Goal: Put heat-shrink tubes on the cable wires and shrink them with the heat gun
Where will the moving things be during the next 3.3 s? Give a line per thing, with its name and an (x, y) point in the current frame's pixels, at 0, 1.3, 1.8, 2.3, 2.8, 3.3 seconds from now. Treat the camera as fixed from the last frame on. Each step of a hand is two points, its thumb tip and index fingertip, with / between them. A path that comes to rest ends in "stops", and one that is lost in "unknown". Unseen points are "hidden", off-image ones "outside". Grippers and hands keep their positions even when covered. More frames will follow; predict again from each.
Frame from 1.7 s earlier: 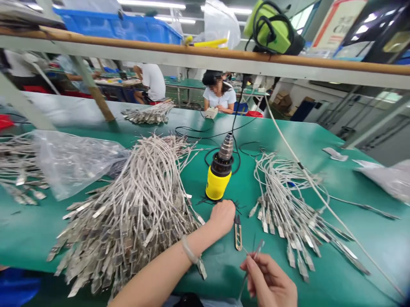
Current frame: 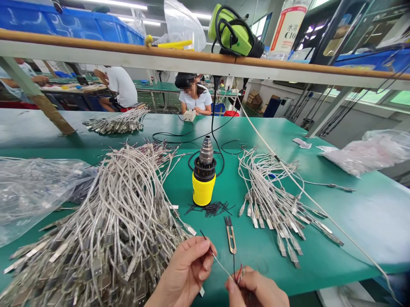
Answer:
silver braided USB cable: (236, 280) (226, 276) (222, 272) (215, 279) (216, 271) (215, 272)
black heat-shrink tube: (204, 235) (204, 245) (200, 262) (198, 257) (196, 258) (196, 262)
left hand: (212, 241)/(213, 251) (212, 250)/(215, 261) (220, 266)/(222, 272) (214, 260)/(213, 283) (217, 258)/(216, 266) (210, 264)/(213, 265)

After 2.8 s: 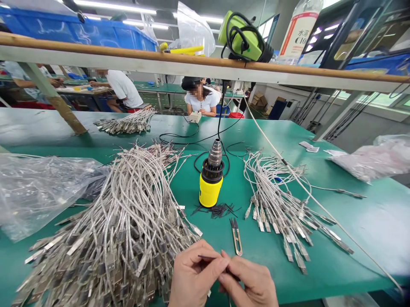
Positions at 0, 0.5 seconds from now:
right hand: (219, 272)/(215, 280) (218, 279)/(220, 293)

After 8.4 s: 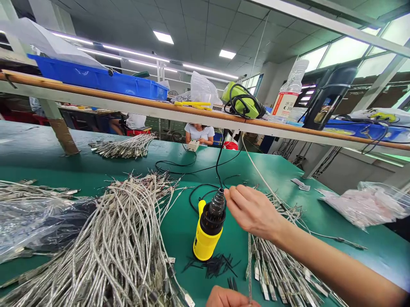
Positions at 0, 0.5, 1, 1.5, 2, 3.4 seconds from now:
silver braided USB cable: (250, 256) (262, 283) outside outside outside outside
right hand: (228, 199)/(229, 203) (242, 218)/(237, 216) outside outside outside outside

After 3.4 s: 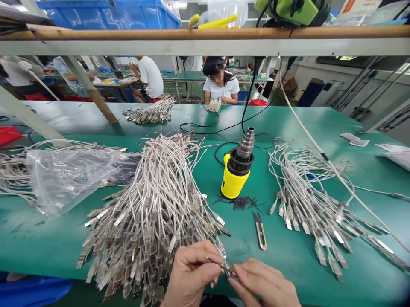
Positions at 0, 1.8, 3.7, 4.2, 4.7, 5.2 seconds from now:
silver braided USB cable: (233, 275) (281, 202) (254, 243) (229, 270) (223, 263) (218, 271)
black heat-shrink tube: (223, 268) hidden hidden (218, 261) hidden hidden
right hand: (234, 276)/(231, 278) (267, 134)/(268, 142) (241, 224)/(247, 232) (223, 274)/(231, 278) (213, 278)/(217, 243) (210, 290)/(224, 224)

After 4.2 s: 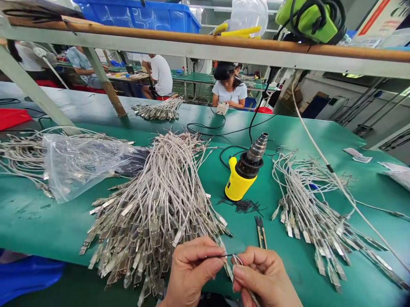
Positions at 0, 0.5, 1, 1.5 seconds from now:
silver braided USB cable: (238, 264) (232, 258) (226, 265) (220, 251)
left hand: (222, 261)/(224, 255) (221, 255)/(222, 248) (225, 266)/(223, 269) (228, 254)/(219, 254)
right hand: (234, 267)/(238, 273) (223, 270)/(225, 239) (219, 282)/(233, 221) (220, 262)/(221, 259)

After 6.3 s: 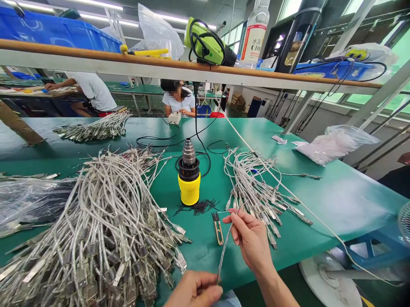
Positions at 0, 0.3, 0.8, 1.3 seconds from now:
silver braided USB cable: (224, 247) (219, 249) (218, 252) (216, 259)
right hand: (232, 214)/(228, 215) (224, 223)/(224, 229) (221, 229)/(223, 237) (219, 233)/(221, 242)

